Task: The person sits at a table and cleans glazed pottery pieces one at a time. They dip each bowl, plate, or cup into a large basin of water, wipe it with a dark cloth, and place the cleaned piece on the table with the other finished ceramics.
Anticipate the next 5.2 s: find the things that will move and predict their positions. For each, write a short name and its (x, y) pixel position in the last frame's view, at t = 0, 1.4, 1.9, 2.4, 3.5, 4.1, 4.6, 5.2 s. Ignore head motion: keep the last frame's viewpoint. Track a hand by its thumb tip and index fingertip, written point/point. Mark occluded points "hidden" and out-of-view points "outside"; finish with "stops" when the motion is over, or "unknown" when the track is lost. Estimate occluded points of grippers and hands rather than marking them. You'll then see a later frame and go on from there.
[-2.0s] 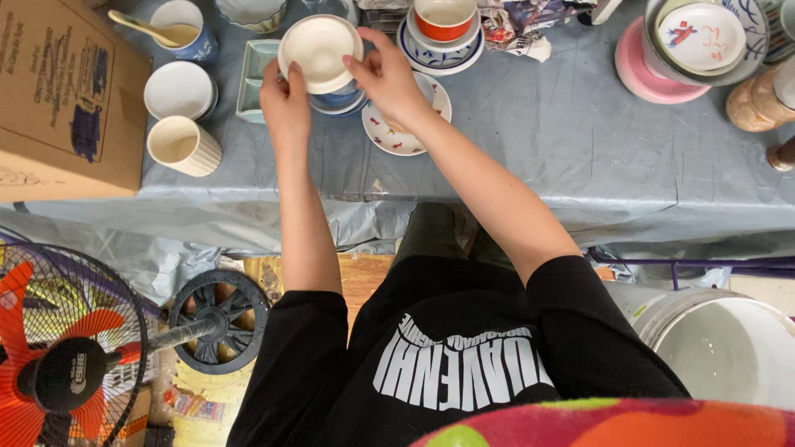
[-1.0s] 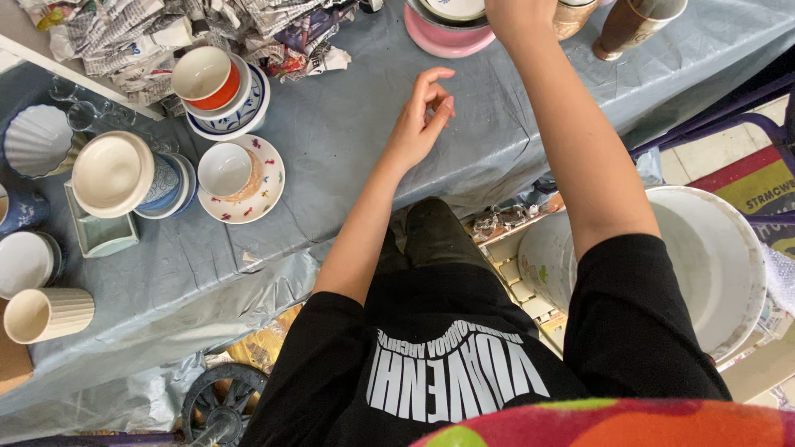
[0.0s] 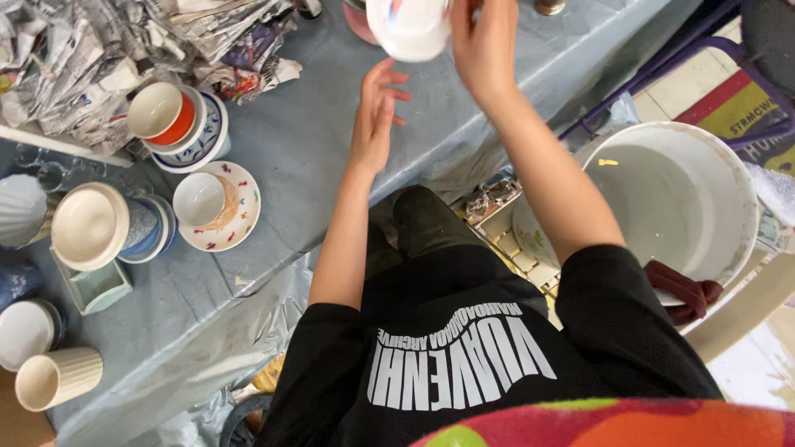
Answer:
small white dish with red and blue motif: (411, 22) (658, 199) (673, 195) (669, 205) (683, 214) (638, 228) (644, 240) (661, 222)
dark maroon cloth: (681, 292) (693, 280) (692, 191) (664, 216) (697, 306) stops
left hand: (390, 97)/(391, 70) (656, 183)/(647, 183) (662, 165)/(664, 166) (655, 180)/(658, 179) (655, 211)/(690, 196) (612, 215)/(627, 200) (617, 223)/(608, 207) (666, 212)/(665, 207)
right hand: (468, 20)/(481, 15) (694, 280)/(693, 265) (657, 215)/(665, 195) (643, 233)/(645, 215) (670, 267)/(716, 236) (649, 226)/(660, 232) (647, 238)/(636, 242) (635, 259)/(693, 232)

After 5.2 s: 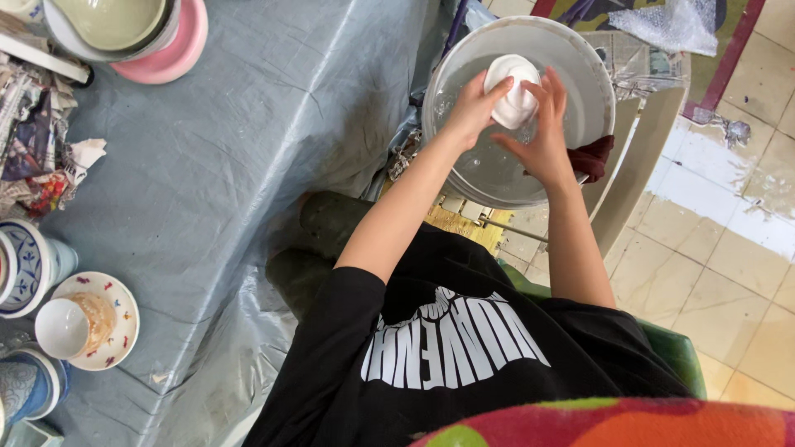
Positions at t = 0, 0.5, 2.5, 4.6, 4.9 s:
small white dish with red and blue motif: (512, 91) (529, 110) outside outside hidden
pale green bowl with spout-shaped handle: (109, 15) (109, 15) (109, 15) (334, 37) (509, 99)
left hand: (513, 79)/(516, 75) (505, 117)/(514, 86) outside (270, 65)/(269, 33) (478, 94)/(483, 71)
right hand: (505, 136)/(531, 85) (535, 124)/(542, 111) outside unknown

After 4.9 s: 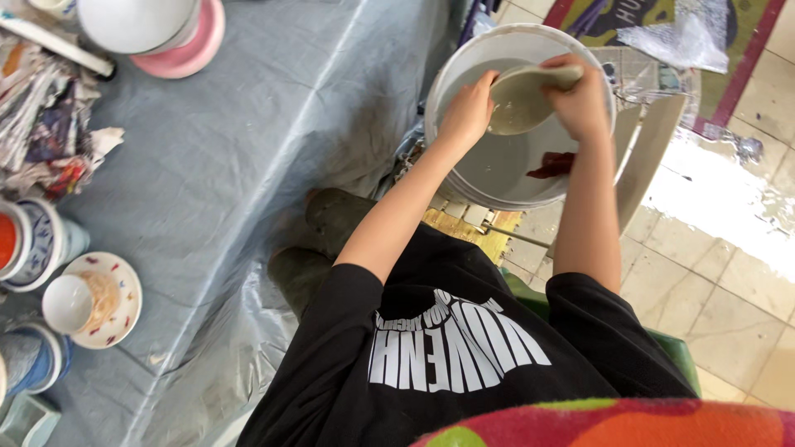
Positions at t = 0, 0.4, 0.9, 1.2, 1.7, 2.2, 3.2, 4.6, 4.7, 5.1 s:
pale green bowl with spout-shaped handle: (522, 99) (493, 141) (517, 117) (535, 89) (499, 141) (524, 113) (531, 124) (529, 101) (545, 96) (558, 90)
dark maroon cloth: (556, 165) (556, 165) (556, 165) (556, 165) (556, 165) (556, 165) (524, 133) (550, 166) stops
left hand: (491, 94)/(497, 71) (466, 131)/(470, 126) (493, 112)/(493, 101) (502, 101)/(516, 66) (481, 130)/(484, 113) (502, 103)/(503, 88) (504, 130)/(524, 95) (494, 107)/(515, 70) (492, 108)/(534, 80) (501, 113)/(507, 61)
right hand: (542, 86)/(541, 65) (508, 130)/(508, 118) (534, 115)/(535, 103) (553, 91)/(553, 75) (516, 129)/(509, 117) (543, 105)/(543, 88) (521, 164)/(512, 149) (544, 142)/(592, 83) (565, 115)/(598, 58) (591, 114)/(594, 81)

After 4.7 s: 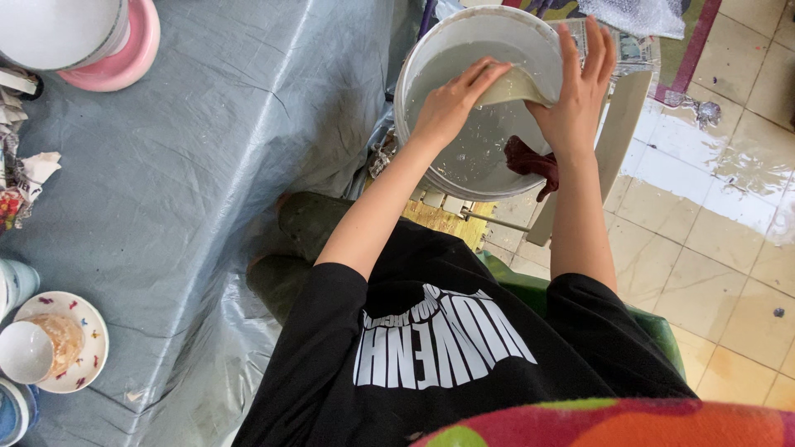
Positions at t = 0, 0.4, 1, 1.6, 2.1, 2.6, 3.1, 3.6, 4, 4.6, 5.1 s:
pale green bowl with spout-shaped handle: (509, 87) (522, 79) (480, 90) (123, 145) (20, 195) outside (32, 217) stops
large white bowl with dark rim and blue lines: (60, 25) (60, 25) (60, 25) (60, 25) (60, 25) (60, 25) (71, 28) (75, 74) (291, 84) (482, 103) (469, 111)
left hand: (458, 97)/(499, 67) (467, 103)/(469, 50) (451, 100)/(455, 65) (157, 160)/(135, 148) (117, 238)/(84, 234) (128, 220)/(78, 217) (163, 198)/(127, 184) (127, 171)/(103, 151) (273, 124)/(271, 110) (459, 99)/(440, 55) (445, 105)/(421, 75)
right hand: (532, 103)/(560, 44) (557, 99)/(558, 67) (523, 91)/(516, 64) (224, 100)/(215, 90) (78, 139)/(86, 136) (53, 110)/(68, 93) outside/(82, 32) (176, 73)/(186, 98) (354, 102)/(349, 99) (516, 89)/(510, 65) (490, 111)/(494, 102)

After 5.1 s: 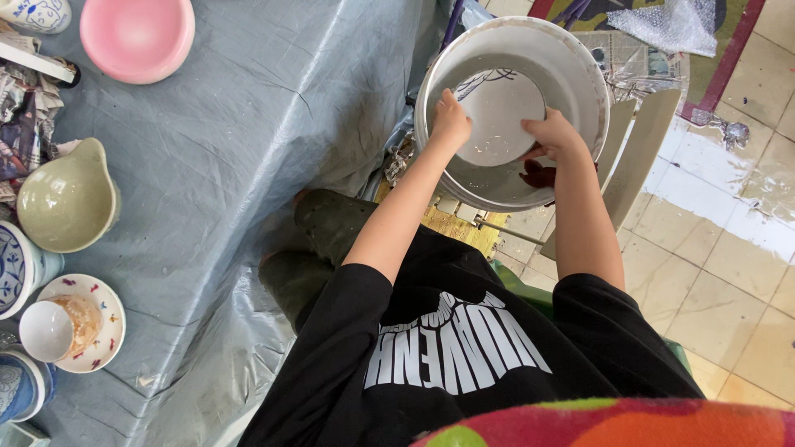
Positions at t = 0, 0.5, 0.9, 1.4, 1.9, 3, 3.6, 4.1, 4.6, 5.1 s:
large white bowl with dark rim and blue lines: (497, 117) (532, 91) (538, 93) (504, 108) (497, 130) (509, 128) (514, 114) (507, 105) (516, 112) (528, 94)
dark maroon cloth: (542, 174) (542, 174) (542, 174) (572, 176) (485, 120) (510, 108) (532, 103) (550, 69) (552, 93) (551, 124)
left hand: (471, 109)/(449, 78) (491, 95)/(482, 79) (491, 92)/(492, 62) (468, 113)/(471, 78) (471, 124)/(474, 102) (482, 124)/(486, 96) (482, 117)/(482, 81) (474, 118)/(499, 76) (480, 112)/(501, 75) (482, 99)/(480, 70)
right hand: (518, 118)/(522, 109) (563, 90)/(567, 75) (568, 112)/(587, 80) (575, 169)/(588, 156) (471, 130)/(474, 110) (502, 111)/(506, 96) (535, 109)/(529, 102) (541, 76)/(559, 44) (561, 64)/(549, 63) (551, 110)/(573, 86)

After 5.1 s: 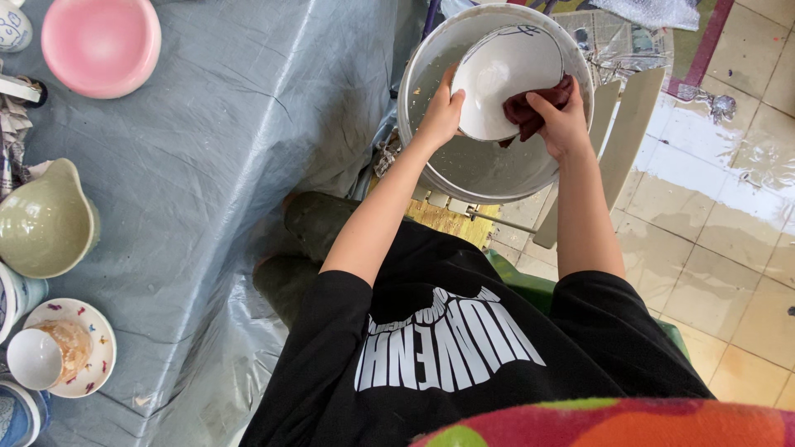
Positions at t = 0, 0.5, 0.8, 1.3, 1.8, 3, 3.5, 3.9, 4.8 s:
large white bowl with dark rim and blue lines: (507, 81) (491, 123) (490, 122) (484, 115) (488, 102) (504, 69) (490, 70) (492, 74) (509, 39)
dark maroon cloth: (532, 109) (509, 86) (524, 98) (526, 92) (530, 105) (545, 114) (567, 166) (559, 162) (559, 162)
left hand: (462, 88)/(458, 59) (471, 96)/(474, 88) (469, 93)/(471, 83) (461, 96)/(459, 87) (459, 78)/(451, 70) (444, 93)/(463, 53) (443, 70)/(443, 48) (446, 70)/(441, 51) (421, 72)/(417, 54)
right hand: (532, 95)/(552, 69) (511, 94)/(513, 71) (515, 101)/(528, 83) (516, 99)/(522, 78) (516, 91)/(528, 78) (549, 109)/(568, 83) (588, 158)/(605, 150) (588, 145)/(622, 128) (524, 66)/(536, 46)

